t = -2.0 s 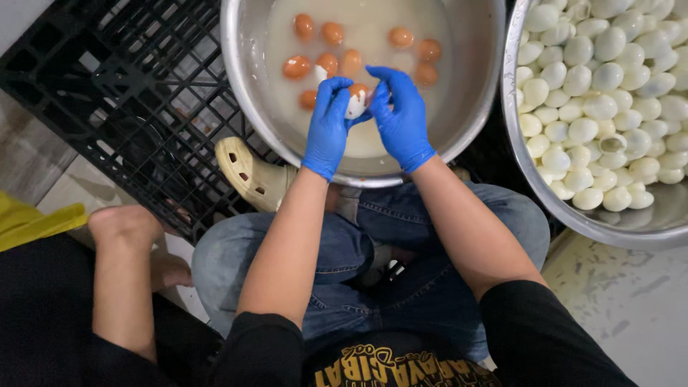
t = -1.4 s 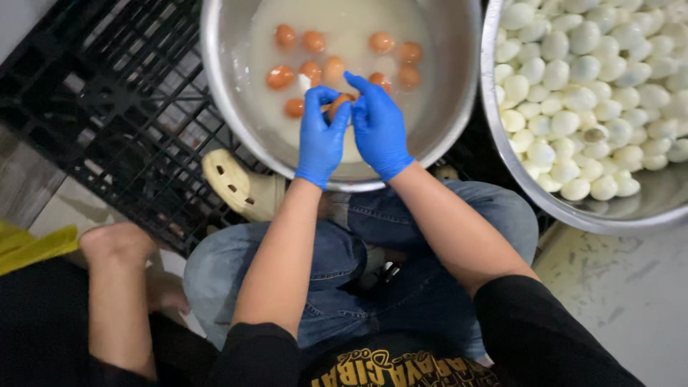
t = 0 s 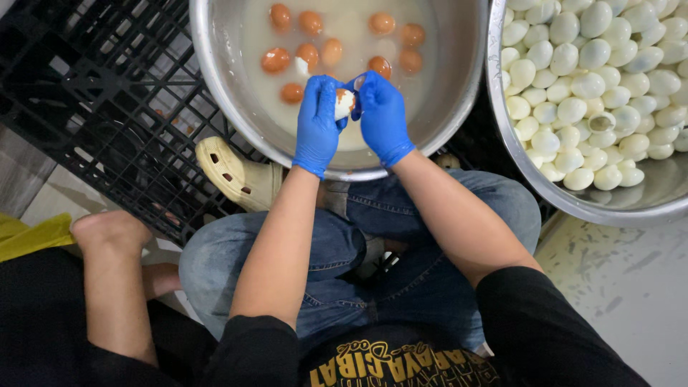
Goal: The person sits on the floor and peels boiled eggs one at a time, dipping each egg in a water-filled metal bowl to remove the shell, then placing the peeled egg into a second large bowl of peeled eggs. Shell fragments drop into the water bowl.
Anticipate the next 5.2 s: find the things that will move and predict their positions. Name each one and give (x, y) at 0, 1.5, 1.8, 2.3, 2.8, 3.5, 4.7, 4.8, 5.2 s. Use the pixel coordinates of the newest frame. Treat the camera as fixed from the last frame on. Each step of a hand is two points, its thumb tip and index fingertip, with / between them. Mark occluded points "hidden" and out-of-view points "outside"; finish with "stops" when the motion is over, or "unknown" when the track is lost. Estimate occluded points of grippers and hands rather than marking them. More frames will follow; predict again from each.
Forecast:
boiled egg with patchy brown shell: (343, 103) (337, 92) (333, 91) (334, 92) (332, 92) (333, 93) (316, 97) (321, 102) (334, 96)
left hand: (326, 84)/(334, 88) (337, 88)/(331, 81) (344, 86)/(327, 78) (318, 84)/(329, 76) (325, 84)/(329, 77) (317, 82)/(329, 78) (309, 73)/(319, 75) (307, 83)/(318, 82) (333, 104)/(340, 74)
right hand: (360, 78)/(350, 90) (358, 86)/(349, 76) (347, 90)/(349, 77) (368, 76)/(362, 59) (347, 92)/(344, 78) (346, 89)/(344, 76) (361, 104)/(339, 92) (362, 90)/(346, 76) (344, 98)/(339, 81)

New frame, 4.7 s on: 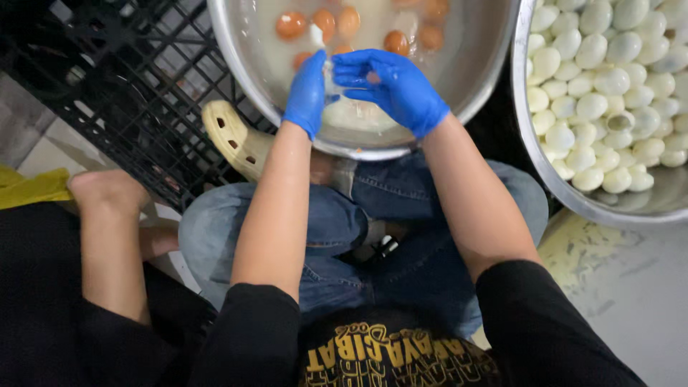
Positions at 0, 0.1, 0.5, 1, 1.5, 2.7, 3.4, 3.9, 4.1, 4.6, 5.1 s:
boiled egg with patchy brown shell: (328, 71) (333, 77) (348, 70) (354, 71) (351, 56) (356, 63) (354, 58) (358, 61) (359, 64) (356, 65) (355, 78)
left hand: (323, 44)/(333, 47) (320, 54)/(332, 55) (345, 80)/(355, 48) (353, 74)/(360, 47) (354, 67)/(351, 26) (366, 71)/(357, 26) (367, 70)/(361, 38) (372, 71)/(368, 46) (370, 75)/(370, 48) (356, 77)/(356, 31) (364, 84)/(358, 36)
right hand: (376, 81)/(354, 66) (379, 66)/(363, 50) (359, 72)/(356, 54) (364, 66)/(364, 57) (376, 56)/(374, 49) (378, 64)/(376, 62) (379, 58)/(376, 47) (376, 59)/(374, 44) (378, 60)/(379, 52) (374, 56)/(367, 47) (376, 55)/(371, 63)

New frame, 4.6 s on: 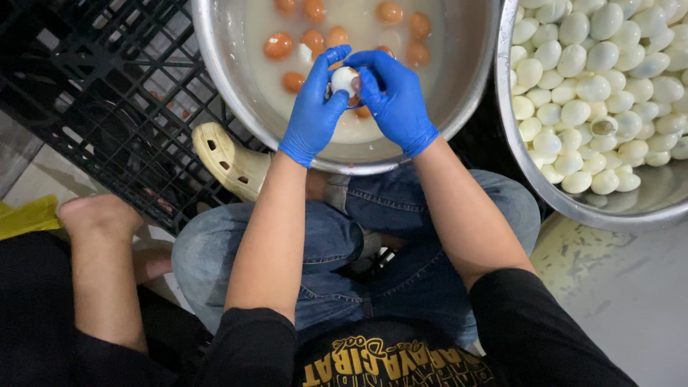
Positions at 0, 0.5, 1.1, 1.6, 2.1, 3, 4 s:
boiled egg with patchy brown shell: (344, 82) (344, 95) (332, 92) (321, 77) (335, 76) (336, 83) (332, 80)
left hand: (345, 93)/(343, 49) (353, 99)/(345, 54) (318, 82)/(332, 71) (315, 70)/(322, 61) (339, 76)/(340, 59) (347, 80)/(340, 70) (338, 70)/(331, 70)
right hand: (361, 74)/(354, 65) (363, 72)/(359, 79) (371, 61)/(360, 74) (352, 82)/(347, 68) (352, 79)/(356, 67) (349, 88)/(349, 68) (350, 87)/(347, 73)

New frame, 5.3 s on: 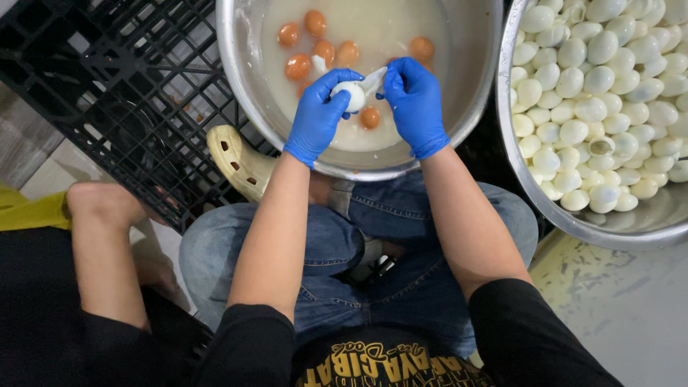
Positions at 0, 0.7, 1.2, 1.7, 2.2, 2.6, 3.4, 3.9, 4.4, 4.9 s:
boiled egg with patchy brown shell: (348, 97) (321, 72) (323, 78) (333, 92) (370, 80) (370, 85) hidden hidden hidden hidden
half-shelled white boiled egg: (318, 63) (318, 63) (318, 63) (318, 63) (318, 63) (318, 63) (318, 63) (318, 63) (324, 69) (377, 104)
left hand: (349, 95)/(359, 83) (306, 71)/(324, 62) (310, 66)/(328, 73) (322, 80)/(340, 89) (348, 88)/(357, 88) (357, 91)/(352, 81) (344, 135)/(331, 129) (332, 116)/(330, 110) (332, 94)/(324, 82) (376, 97)/(382, 93)
right hand: (390, 72)/(384, 73) (399, 82)/(392, 67) (389, 119)/(395, 118) (377, 88)/(362, 76) (387, 67)/(367, 61) (393, 62)/(362, 63) (359, 108)/(359, 86) (359, 87)/(366, 66) (325, 73)/(330, 47) (392, 92)/(391, 76)

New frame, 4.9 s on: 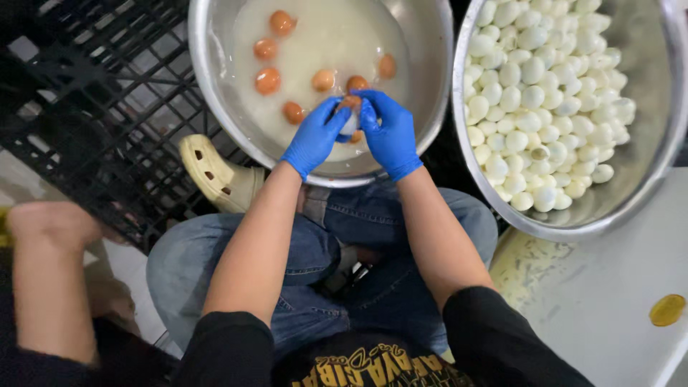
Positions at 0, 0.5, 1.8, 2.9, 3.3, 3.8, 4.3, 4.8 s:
half-shelled white boiled egg: (348, 115) (331, 112) (304, 114) (459, 71) hidden hidden hidden hidden
brown boiled egg: hidden hidden hidden hidden hidden hidden (318, 158) (350, 97)
left hand: (345, 110)/(350, 107) (316, 101)/(324, 99) (282, 85)/(312, 98) (311, 113)/(297, 108) (297, 137)/(284, 115) (296, 137)/(283, 124) (289, 129)/(274, 117) (335, 125)/(326, 84)
right hand: (361, 105)/(359, 91) (350, 93)/(342, 84) (347, 107)/(371, 78) (477, 77)/(449, 54) (322, 114)/(326, 109) (304, 150)/(305, 143) (306, 170)/(324, 153) (371, 82)/(336, 98)

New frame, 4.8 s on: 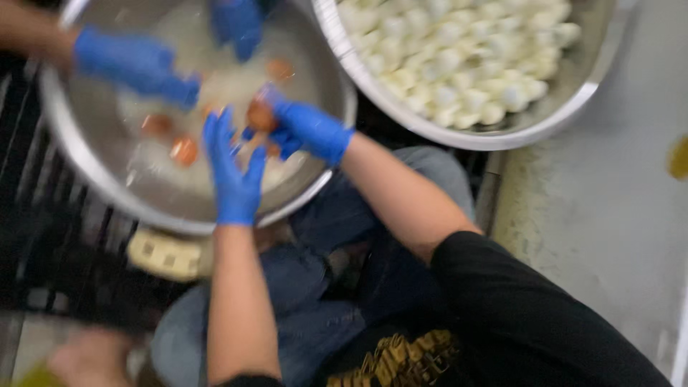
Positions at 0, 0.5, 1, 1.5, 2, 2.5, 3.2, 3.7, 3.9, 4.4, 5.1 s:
brown boiled egg: (261, 115) (245, 125) (250, 131) (245, 123) (244, 127) (245, 125) (238, 129) (247, 132) (251, 130) (247, 129) (246, 139)
left hand: (261, 151)/(229, 120) (259, 136)/(234, 124) (265, 133)/(242, 130) (259, 133)/(232, 129) (261, 138)/(231, 130) (260, 137)/(231, 128) (244, 138)/(228, 126) (245, 133)/(238, 124) (238, 133)/(239, 122) (245, 132)/(239, 120) (222, 137)/(240, 124)
right hand: (268, 93)/(252, 122) (248, 120)/(245, 110) (261, 121)/(248, 112) (254, 118)/(247, 111) (262, 116)/(250, 112) (250, 119)/(239, 111) (260, 123)/(232, 99) (259, 113)/(252, 117) (264, 102)/(250, 106) (254, 116)/(249, 114) (254, 126)/(228, 102)

